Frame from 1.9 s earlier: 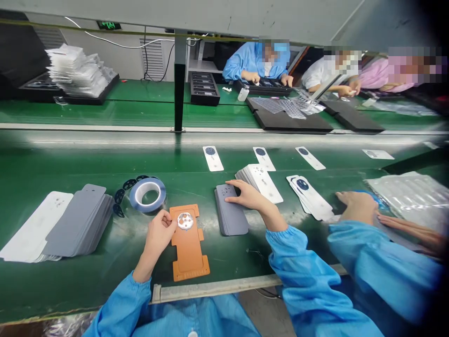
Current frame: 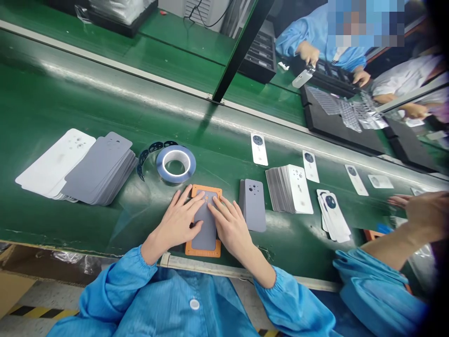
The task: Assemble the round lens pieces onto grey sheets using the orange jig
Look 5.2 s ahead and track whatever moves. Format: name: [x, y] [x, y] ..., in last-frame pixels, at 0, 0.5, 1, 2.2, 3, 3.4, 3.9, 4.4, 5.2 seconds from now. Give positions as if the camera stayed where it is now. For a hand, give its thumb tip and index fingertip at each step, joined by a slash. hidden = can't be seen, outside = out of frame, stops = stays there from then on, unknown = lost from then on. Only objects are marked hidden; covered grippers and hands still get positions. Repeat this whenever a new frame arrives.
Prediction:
round black lens piece: hidden hidden hidden [201, 208] [215, 228] [207, 207] [213, 147] [215, 121] [275, 131]
grey sheet with white reverse: [205, 222] [207, 229] [202, 221] [216, 240] [224, 266] [210, 232] [212, 166] [213, 133] [274, 140]
clear film strip of black lens pieces: [144, 155] [144, 155] [144, 155] [144, 155] [144, 155] [144, 155] [144, 155] [144, 155] [157, 181]
left hand: [200, 222]/[210, 202] [188, 204]/[187, 191] [194, 208]/[192, 201] [199, 203]/[202, 204] [204, 214]/[210, 228] [203, 208]/[197, 219] [160, 189]/[168, 188] [139, 206]/[124, 194] [163, 218]/[165, 205]
right hand: [217, 218]/[205, 207] [219, 240]/[212, 227] [214, 228]/[208, 219] [236, 226]/[232, 227] [215, 216]/[211, 213] [209, 217]/[206, 210] [219, 175]/[217, 173] [216, 140]/[221, 141] [168, 202]/[162, 194]

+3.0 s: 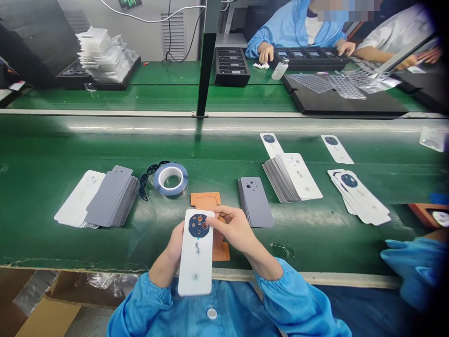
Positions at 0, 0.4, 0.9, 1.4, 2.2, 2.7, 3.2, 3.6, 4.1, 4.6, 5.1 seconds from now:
round black lens piece: [199, 226] [188, 209] [191, 158] [198, 136] [227, 138] stops
grey sheet with white reverse: [196, 252] [185, 226] [192, 174] [198, 145] [229, 145] stops
round black lens piece: hidden hidden hidden hidden [163, 209] [167, 221] [207, 212] [206, 208] stops
clear film strip of black lens pieces: [145, 179] [145, 179] [145, 179] [145, 179] [156, 198] [157, 199] [147, 178] stops
left hand: [197, 218]/[207, 230] [195, 213]/[196, 224] [156, 203]/[166, 202] [145, 222]/[133, 214] [163, 228]/[166, 218] [162, 222]/[164, 217] [187, 213]/[184, 212] [197, 207]/[195, 210] stops
right hand: [205, 218]/[205, 217] [202, 220]/[202, 215] [207, 181]/[208, 180] [207, 151]/[211, 150] [166, 213]/[161, 207] [171, 215]/[174, 216] [211, 212]/[216, 211] [211, 207]/[216, 207] [211, 206]/[220, 207] [213, 204]/[221, 206] [227, 200]/[231, 203]

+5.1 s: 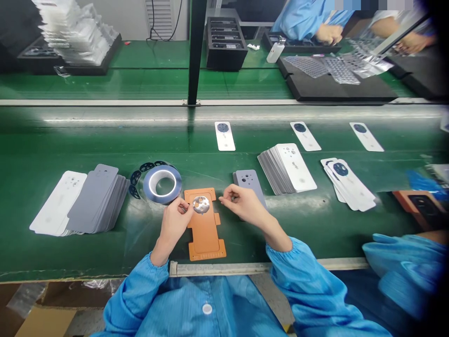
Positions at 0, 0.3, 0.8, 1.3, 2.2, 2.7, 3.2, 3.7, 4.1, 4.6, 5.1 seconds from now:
round black lens piece: [201, 204] [200, 205] [200, 205] hidden hidden hidden [189, 214] [184, 215] [199, 134] [199, 129] [215, 126]
grey sheet with white reverse: [250, 185] [250, 185] [253, 200] [205, 225] [206, 224] [203, 224] [185, 234] [190, 237] [203, 148] [202, 138] [218, 135]
clear film strip of black lens pieces: [135, 176] [135, 176] [135, 176] [135, 176] [135, 176] [135, 176] [135, 176] [135, 176] [135, 176] [135, 176] [143, 189]
left hand: [191, 207]/[187, 211] [189, 207]/[186, 212] [187, 224]/[187, 207] [195, 228]/[188, 204] [197, 229]/[202, 205] [202, 232]/[202, 211] [179, 218]/[176, 216] [184, 217]/[183, 220] [142, 221]/[143, 218] [142, 217]/[134, 209] [149, 218]/[150, 206]
right hand: [222, 196]/[227, 199] [249, 182]/[245, 169] [252, 179]/[251, 170] [207, 203]/[206, 196] [212, 216]/[200, 207] [210, 230]/[202, 217] [204, 245]/[197, 232] [198, 241]/[198, 216] [208, 154]/[213, 150] [207, 146]/[211, 142] [157, 212]/[150, 209]

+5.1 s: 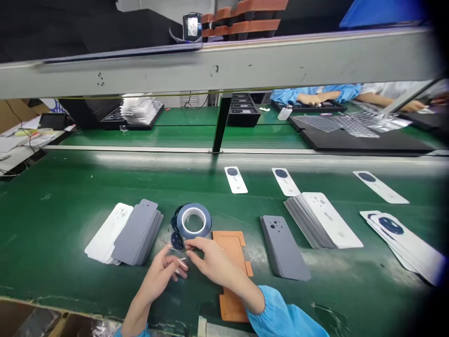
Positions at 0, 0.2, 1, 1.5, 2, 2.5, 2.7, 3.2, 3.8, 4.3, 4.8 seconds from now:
round black lens piece: [177, 241] [184, 258] [229, 276] [231, 254] [231, 250] [231, 250] [231, 249] [230, 251] [230, 251] [230, 252] [231, 249]
clear film strip of black lens pieces: [175, 225] [180, 237] [160, 215] [161, 226] stops
left hand: [181, 257]/[179, 244] [188, 278]/[186, 261] [134, 276]/[129, 268] [212, 259]/[210, 258] [219, 250]/[215, 253] [220, 250]/[216, 254] [220, 251]/[216, 253] [220, 252]/[215, 254] [217, 252]/[217, 251] [218, 254]/[227, 248] [231, 257]/[229, 245]
right hand: [190, 251]/[183, 247] [191, 250]/[185, 240] [237, 272]/[236, 276] [235, 254]/[240, 251] [235, 250]/[239, 248] [239, 247]/[246, 248] [239, 246]/[246, 249] [241, 249]/[245, 251] [269, 230]/[268, 214] [274, 226]/[274, 215] [274, 227]/[275, 214]

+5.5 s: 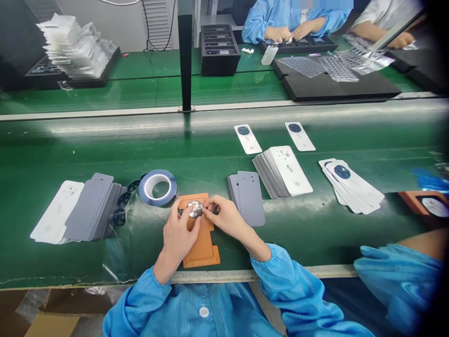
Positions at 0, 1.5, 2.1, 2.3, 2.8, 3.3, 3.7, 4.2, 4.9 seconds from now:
grey sheet with white reverse: [250, 198] [250, 198] [250, 198] [250, 198] [250, 198] [250, 198] [250, 198] [240, 203] [196, 228]
left hand: [195, 217]/[193, 206] [192, 218]/[192, 208] [185, 218]/[183, 208] [183, 215]/[181, 215] [185, 212]/[182, 215] [186, 211]/[181, 217] [182, 213]/[179, 217] [180, 228]/[182, 215] [188, 238]/[178, 209]
right hand: [204, 210]/[204, 209] [204, 208]/[207, 209] [205, 208]/[207, 210] [205, 209]/[207, 210] [206, 209]/[208, 210] [206, 208]/[208, 210] [242, 186]/[243, 169] [242, 182]/[243, 176] [195, 207]/[194, 204]

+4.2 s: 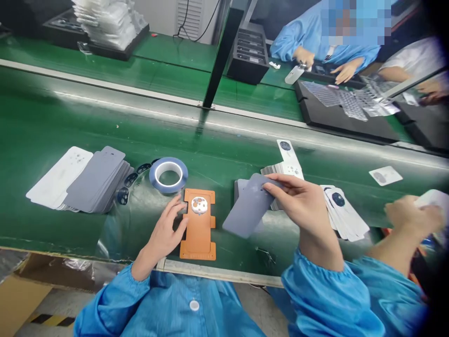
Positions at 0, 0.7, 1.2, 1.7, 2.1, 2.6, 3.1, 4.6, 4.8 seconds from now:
round black lens piece: [199, 205] hidden hidden hidden hidden [185, 206] [215, 127] [225, 128] [225, 128]
grey sheet with white reverse: [250, 206] [201, 221] [199, 223] [201, 223] [197, 219] [184, 227] [214, 140] [225, 136] [225, 136]
left hand: [184, 218]/[188, 206] [191, 229]/[186, 199] [192, 229]/[194, 203] [193, 230]/[201, 205] [195, 233]/[200, 211] [189, 231]/[177, 215] [126, 201]/[125, 190] [144, 221]/[146, 213] [119, 212]/[109, 200]
right hand: [258, 185]/[258, 180] [205, 201]/[203, 198] [204, 207]/[199, 200] [202, 218]/[199, 200] [207, 237]/[202, 218] [207, 253]/[202, 233] [218, 151]/[220, 147] [254, 189]/[256, 178] [242, 190]/[242, 180]

